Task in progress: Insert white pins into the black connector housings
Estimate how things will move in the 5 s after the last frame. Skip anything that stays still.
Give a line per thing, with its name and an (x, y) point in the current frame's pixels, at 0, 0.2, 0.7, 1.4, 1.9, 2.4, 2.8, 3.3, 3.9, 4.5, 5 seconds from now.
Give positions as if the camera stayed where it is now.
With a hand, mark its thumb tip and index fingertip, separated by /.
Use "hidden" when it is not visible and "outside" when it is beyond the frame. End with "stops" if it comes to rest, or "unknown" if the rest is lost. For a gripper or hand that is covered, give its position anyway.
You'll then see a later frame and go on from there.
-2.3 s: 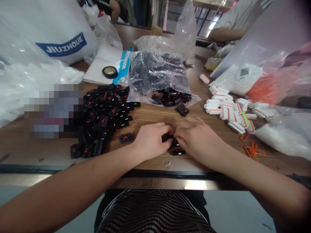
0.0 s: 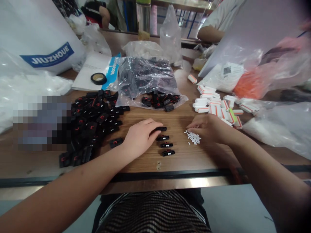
right hand: (189, 129)/(188, 131) (189, 129)/(188, 132) (169, 129)/(170, 131) (166, 130)/(165, 131) (176, 127)/(172, 129) (186, 130)/(189, 134) (187, 129)/(187, 132) (187, 131)/(187, 133) (165, 129)/(165, 130) (165, 129)/(165, 133) (166, 133)/(163, 134)

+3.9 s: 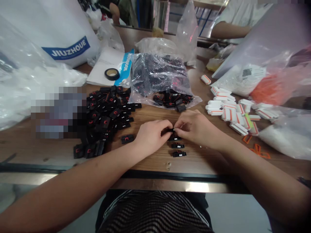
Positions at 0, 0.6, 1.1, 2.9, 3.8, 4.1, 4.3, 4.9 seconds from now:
black connector housing: (181, 107) (181, 107) (181, 107) (166, 123) stops
left hand: (169, 133)/(170, 131) (169, 134)/(170, 131) (169, 133)/(171, 130) (165, 126)/(168, 122) (169, 125)/(172, 124) stops

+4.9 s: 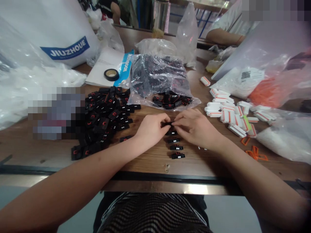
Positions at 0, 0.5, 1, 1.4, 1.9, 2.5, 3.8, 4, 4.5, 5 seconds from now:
black connector housing: hidden hidden hidden hidden hidden hidden (180, 102) (179, 101) (167, 117) (167, 119)
left hand: (168, 127)/(170, 125) (168, 127)/(169, 125) (168, 127)/(169, 125) (168, 127)/(169, 125) (168, 127)/(169, 125) (168, 127)/(169, 126) (168, 129)/(169, 127) (166, 129)/(170, 127) (165, 121)/(169, 115) (165, 122)/(168, 119)
right hand: (177, 127)/(171, 127) (200, 137)/(198, 139) (200, 135)/(201, 137) (200, 132)/(196, 134) (200, 133)/(199, 136) (173, 123)/(173, 125) (180, 106)/(177, 100) (181, 106)/(176, 101) (172, 120)/(163, 106) (203, 132)/(201, 135)

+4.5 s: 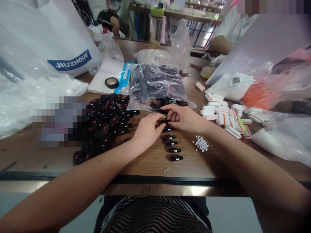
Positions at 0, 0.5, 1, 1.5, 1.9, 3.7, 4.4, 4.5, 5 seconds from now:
right hand: (169, 124)/(160, 110) (200, 135)/(198, 138) (200, 136)/(200, 140) (169, 121)/(170, 123) (169, 122)/(169, 125) (202, 135)/(200, 137) (189, 126)/(190, 129) (181, 123)/(181, 126) (169, 122)/(169, 124)

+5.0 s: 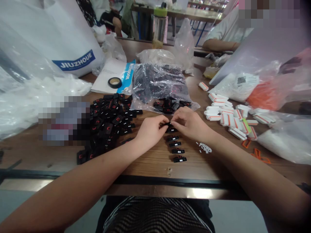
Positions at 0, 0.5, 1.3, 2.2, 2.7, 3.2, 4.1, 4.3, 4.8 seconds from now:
green-handled pick tool: (245, 125) (245, 125) (245, 125) (245, 125) (250, 129) (247, 118) (258, 116) (272, 126) (239, 167)
left hand: (166, 126)/(169, 125) (166, 126)/(171, 124) (166, 126)/(171, 124) (165, 127)/(168, 123) (164, 125)/(167, 121) (180, 146)/(179, 147) (179, 171)/(181, 161) (182, 172)/(181, 160) (180, 167)/(182, 162)
right hand: (173, 122)/(173, 125) (171, 122)/(172, 126) (174, 126)/(172, 128) (251, 148)/(251, 149) (255, 133)/(252, 133) (242, 125)/(246, 130) (256, 120)/(257, 125) (273, 128)/(270, 125) (227, 169)/(222, 167)

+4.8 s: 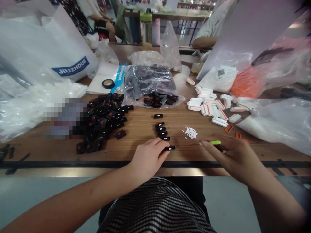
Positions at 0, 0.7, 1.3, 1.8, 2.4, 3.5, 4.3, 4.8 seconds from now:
green-handled pick tool: (210, 143) (191, 142) (190, 144) (191, 145) (190, 146) (191, 134) (188, 134) (186, 134)
left hand: (167, 151)/(169, 147) (163, 152)/(166, 150) (163, 152)/(166, 149) (163, 151)/(166, 149) (163, 151)/(166, 149) (161, 142)/(162, 139) (160, 144)/(160, 144) (160, 144)/(161, 143)
right hand: (202, 147)/(200, 146) (193, 136)/(186, 142) (190, 141)/(184, 147) (193, 140)/(185, 145) (190, 141)/(183, 146) (194, 126)/(187, 133) (190, 128)/(183, 135) (187, 128)/(182, 135)

